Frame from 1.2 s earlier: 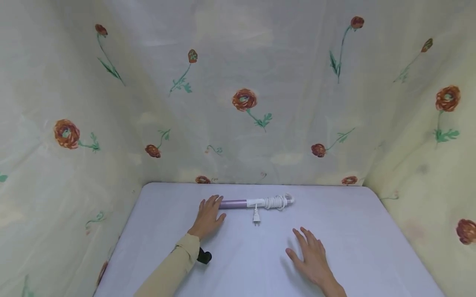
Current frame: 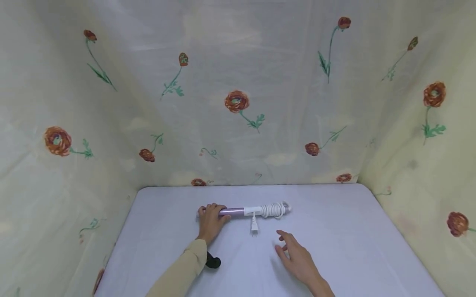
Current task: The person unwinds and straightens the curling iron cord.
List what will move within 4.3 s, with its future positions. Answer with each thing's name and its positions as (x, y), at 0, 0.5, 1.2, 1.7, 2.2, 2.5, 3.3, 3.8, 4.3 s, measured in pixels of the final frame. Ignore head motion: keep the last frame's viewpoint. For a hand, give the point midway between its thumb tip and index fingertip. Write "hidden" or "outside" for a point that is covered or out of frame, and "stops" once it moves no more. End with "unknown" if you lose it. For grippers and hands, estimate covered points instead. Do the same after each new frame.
purple and white curling iron with cord: (245, 211) (245, 215) (243, 209) (240, 208) (235, 211) (235, 213) (234, 216) (235, 213) (235, 208)
left hand: (238, 207) (238, 211) (235, 206) (232, 205) (228, 207) (227, 208) (225, 210) (225, 208) (225, 206)
right hand: (282, 232) (268, 220) (266, 207) (269, 198) (268, 192) (269, 193) (274, 201) (271, 217) (265, 228)

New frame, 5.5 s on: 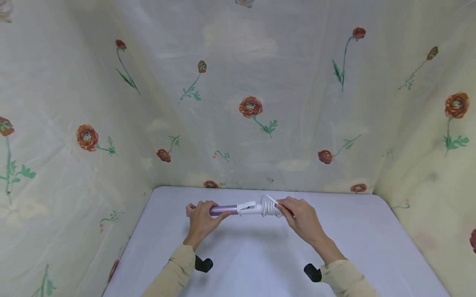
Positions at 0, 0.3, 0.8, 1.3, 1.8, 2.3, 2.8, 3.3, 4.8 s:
right hand: (283, 203) (285, 195) (289, 195) (297, 210) (284, 227) (274, 233) (274, 220) (284, 205) (288, 218)

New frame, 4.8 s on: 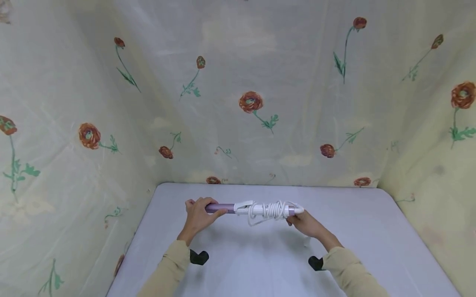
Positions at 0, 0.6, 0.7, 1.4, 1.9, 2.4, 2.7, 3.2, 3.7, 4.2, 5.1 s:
right hand: (290, 213) (274, 235) (268, 239) (275, 215) (283, 205) (287, 193) (288, 193) (286, 205) unknown

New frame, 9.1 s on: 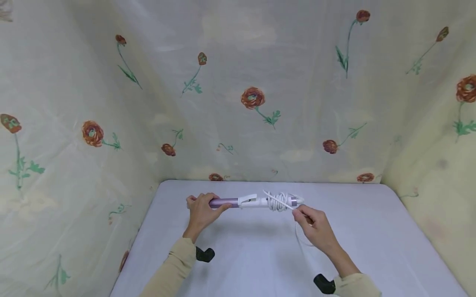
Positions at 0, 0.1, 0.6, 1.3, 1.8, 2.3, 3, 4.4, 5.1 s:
right hand: (298, 212) (299, 206) (298, 189) (304, 196) (297, 215) (281, 229) (276, 229) (294, 192) (298, 200)

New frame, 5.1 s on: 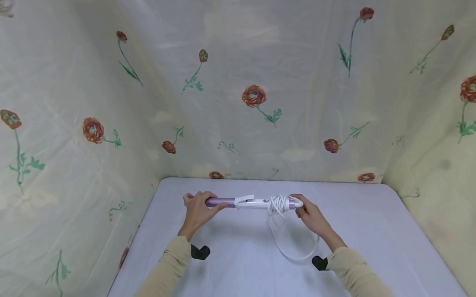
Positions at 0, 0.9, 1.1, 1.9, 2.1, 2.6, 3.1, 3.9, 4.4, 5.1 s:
right hand: (298, 199) (280, 219) (279, 218) (286, 211) (288, 204) (290, 190) (298, 188) (280, 215) (275, 217) (288, 204)

